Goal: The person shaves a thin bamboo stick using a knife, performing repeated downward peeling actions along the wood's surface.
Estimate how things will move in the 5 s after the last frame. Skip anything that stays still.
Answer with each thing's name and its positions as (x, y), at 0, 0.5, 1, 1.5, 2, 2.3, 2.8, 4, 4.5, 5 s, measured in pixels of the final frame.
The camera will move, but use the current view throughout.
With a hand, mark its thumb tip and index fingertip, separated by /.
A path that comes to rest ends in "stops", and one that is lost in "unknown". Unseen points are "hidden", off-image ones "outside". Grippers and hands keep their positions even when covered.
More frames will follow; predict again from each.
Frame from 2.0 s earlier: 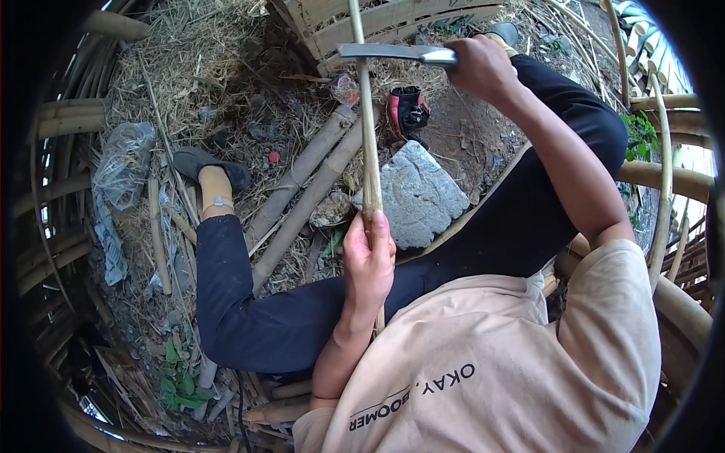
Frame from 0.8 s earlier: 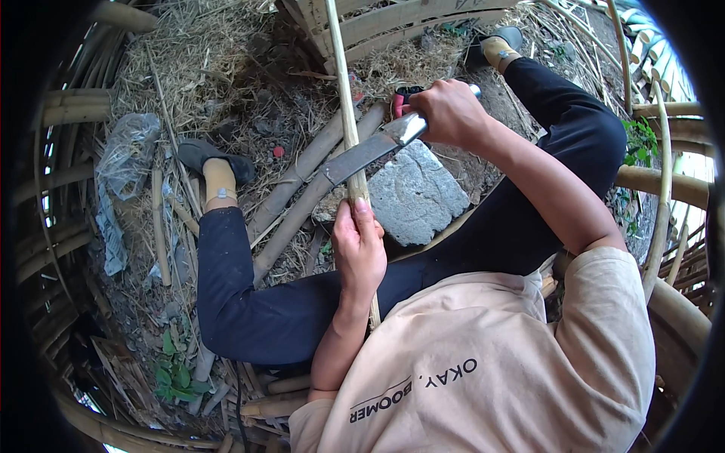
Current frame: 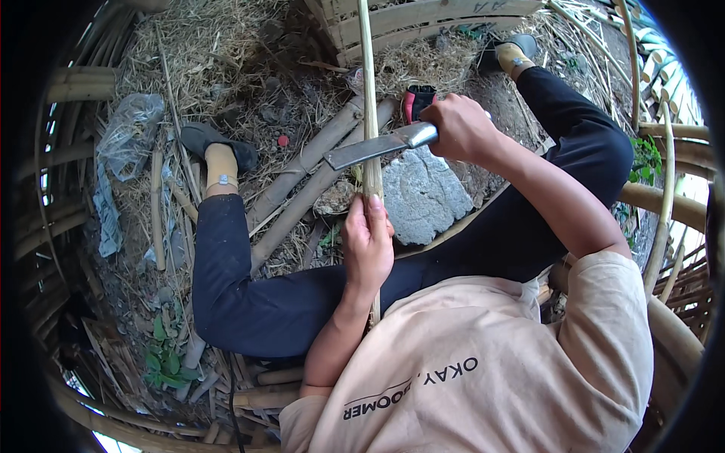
knife with metal handle: (403, 138) (452, 46) (407, 127) (403, 141) (444, 72) (401, 149) (407, 119) (400, 153) (401, 153) (406, 125)
left hand: (373, 195)/(384, 214) (374, 200)/(386, 219) (364, 190)/(380, 209) (372, 197)/(383, 217) (372, 194)/(383, 213) (354, 192)/(381, 214) (361, 196)/(385, 217) (355, 191)/(381, 217) (366, 197)/(391, 219) (359, 190)/(388, 213)
right hand: (437, 138)/(433, 130) (472, 67)/(470, 59) (432, 130)/(429, 123) (433, 133)/(433, 126) (459, 88)/(455, 79) (438, 146)/(433, 137) (438, 104)/(437, 96) (437, 149)/(438, 140) (438, 134)/(436, 128) (438, 126)/(434, 124)

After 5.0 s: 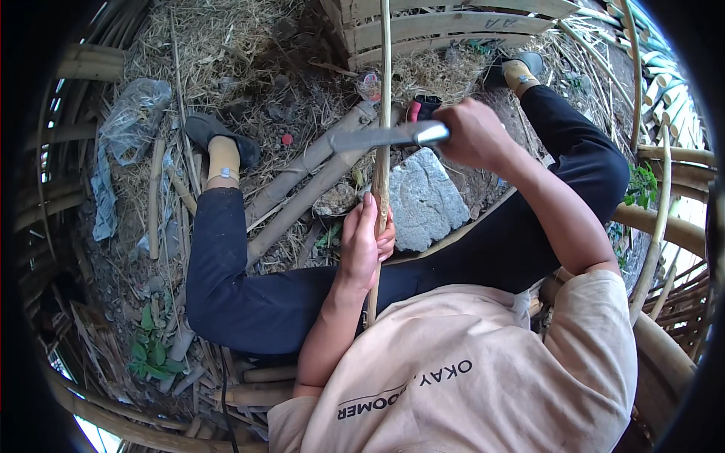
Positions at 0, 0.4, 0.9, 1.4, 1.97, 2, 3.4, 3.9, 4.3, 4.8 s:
thin bamboo stick: (385, 142) (384, 142) (385, 133) (381, 129) (385, 126) (385, 128) (386, 134) stops
knife with metal handle: (411, 134) (407, 137) (404, 158) (414, 127) (413, 134) (408, 145) (439, 74) (410, 129) stops
left hand: (362, 193)/(389, 218) (366, 200)/(392, 223) (372, 197)/(389, 219) (375, 199)/(383, 216) (373, 200)/(389, 220) (373, 200)/(389, 220) (382, 208)/(386, 215) (382, 202)/(390, 205) (381, 201)/(396, 206) (383, 194)/(393, 197)
right hand: (442, 136)/(439, 134) (444, 130)/(441, 125) (441, 155)/(437, 150) (446, 127)/(446, 119) (449, 130)/(444, 124) (447, 137)/(443, 131) (463, 91)/(464, 90) (445, 134)/(446, 127) (440, 138)/(440, 126) (436, 140)/(440, 129)

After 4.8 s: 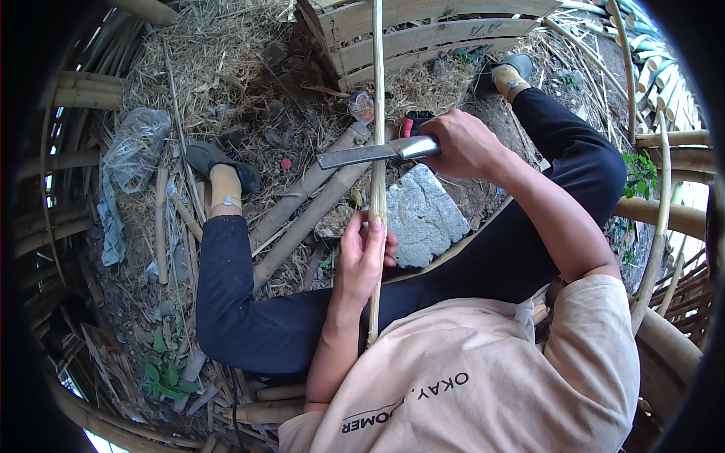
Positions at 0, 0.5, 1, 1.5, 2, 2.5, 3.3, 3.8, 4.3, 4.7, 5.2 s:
thin bamboo stick: (378, 156) (377, 157) (375, 156) (377, 158) (372, 158) (374, 158) (374, 161) (367, 160) (369, 161) (361, 160) (361, 159)
knife with metal handle: (398, 148) (398, 148) (396, 154) (405, 122) (420, 99) (401, 151) (398, 172) (442, 77) (396, 168) (444, 79) (396, 151)
left hand: (377, 217)/(388, 217) (381, 193)/(395, 204) (383, 198)/(388, 213) (383, 200)/(383, 215) (378, 200)/(386, 217) (385, 203)/(387, 219) (381, 218)/(376, 220) (377, 213)/(371, 218) (378, 216)/(372, 216) (371, 213)/(364, 217) (373, 216)/(360, 208)
right hand: (427, 157)/(431, 146) (420, 163)/(427, 149) (430, 155)/(432, 149) (439, 124)/(441, 119) (446, 111)/(442, 104) (437, 151)/(436, 144) (431, 162)/(431, 154) (459, 96)/(457, 89) (429, 165)/(422, 155) (461, 97)/(460, 92) (431, 152)/(429, 146)

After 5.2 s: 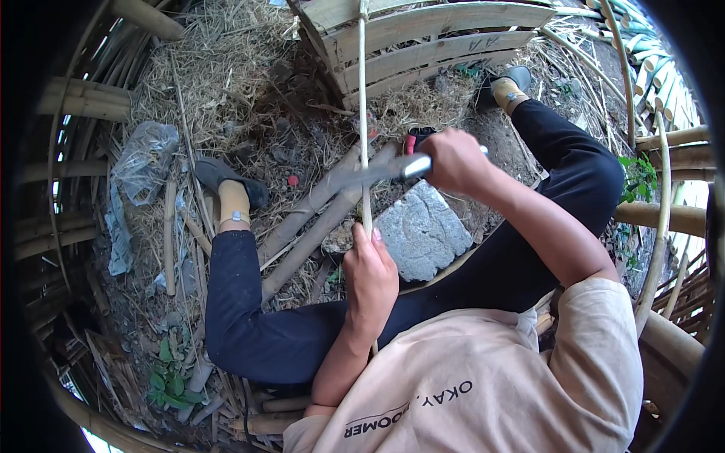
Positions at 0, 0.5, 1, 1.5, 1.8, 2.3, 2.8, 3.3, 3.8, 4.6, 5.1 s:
thin bamboo stick: (366, 177) (365, 175) (367, 181) (367, 180) (368, 182) (365, 179) (363, 179) (361, 177) (380, 161) stops
knife with metal handle: (400, 168) (410, 143) (423, 120) (396, 181) (407, 146) (396, 191) (401, 153) (398, 163) (394, 171) (416, 112) (409, 126)
left hand: (378, 231)/(365, 223) (376, 230)/(371, 234) (378, 224)/(380, 231) (379, 226)/(378, 233) (379, 230)/(375, 236) (376, 226)/(377, 229) (376, 225)/(370, 227) (371, 197)/(375, 208) (391, 192)/(396, 200) (383, 201)/(387, 210) (386, 200)/(390, 209)
right hand: (433, 168)/(431, 162) (442, 135)/(443, 131) (419, 148)/(447, 153) (429, 179)/(429, 173) (440, 143)/(440, 136) (429, 185)/(427, 180) (437, 146)/(437, 139) (409, 177)/(422, 167) (410, 187)/(428, 176) (443, 128)/(444, 124) (427, 142)/(434, 142)

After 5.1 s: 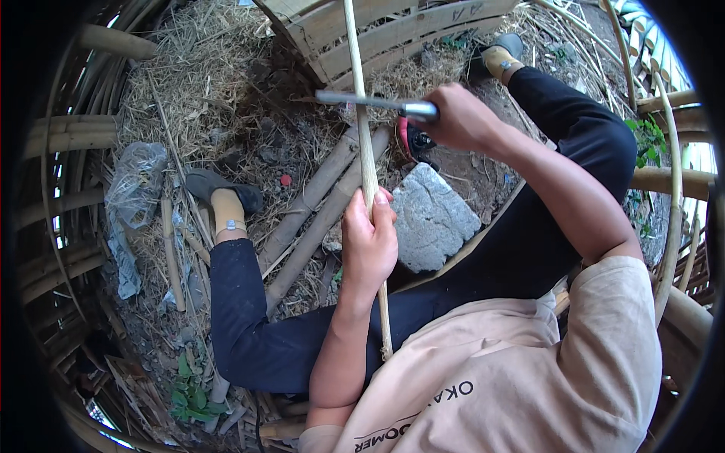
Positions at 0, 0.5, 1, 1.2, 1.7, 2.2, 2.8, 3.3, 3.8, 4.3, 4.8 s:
thin bamboo stick: (366, 149) (369, 150) (369, 147) (368, 142) (369, 147) (380, 148) (383, 149) (382, 148) (395, 154) (378, 153) (381, 156)
knife with metal handle: (399, 106) (400, 126) (429, 65) (403, 110) (397, 122) (413, 84) (420, 80) (403, 94) (454, 37) (402, 124) (401, 130)
left hand: (382, 191)/(388, 200) (380, 192)/(388, 201) (384, 187)/(392, 197) (370, 179)/(390, 194) (374, 182)/(389, 200) (384, 188)/(401, 205) (385, 190)/(402, 210) (383, 192)/(400, 211) (395, 200)/(412, 221) (373, 186)/(391, 206) (395, 209)/(401, 192)
right hand: (421, 123)/(428, 121) (431, 131)/(430, 123) (433, 79)/(438, 76) (423, 115)/(421, 111) (426, 119)/(427, 113) (432, 100)/(430, 94) (456, 84)/(451, 77) (439, 103)/(431, 96) (477, 59)/(478, 53) (436, 128)/(431, 123) (428, 134)/(429, 127)

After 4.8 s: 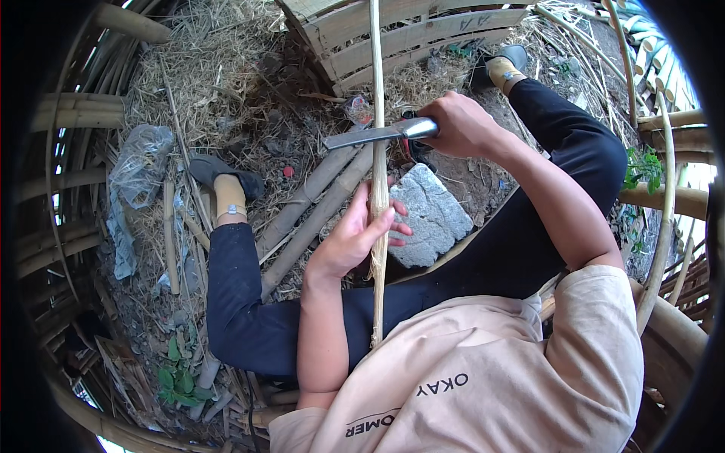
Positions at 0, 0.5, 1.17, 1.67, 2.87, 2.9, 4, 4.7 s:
thin bamboo stick: (379, 153) (358, 155) (356, 142) (355, 150) (363, 150) stops
knife with metal handle: (400, 130) (397, 139) (389, 150) (394, 144) (397, 152) (397, 153) (398, 131) (393, 158)
left hand: (390, 203)/(396, 188) (362, 188)/(368, 181) (350, 179)/(375, 192) (343, 178)/(370, 190) (356, 185)/(376, 201) (356, 184)/(377, 200) (370, 197)/(373, 189) (369, 198)/(360, 200)
right hand: (426, 136)/(427, 130) (418, 147)/(421, 137) (424, 149)/(421, 141) (419, 147)/(416, 140) (428, 156)/(421, 146) (429, 155)/(423, 145) (426, 140)/(418, 134) (424, 161)/(421, 153)

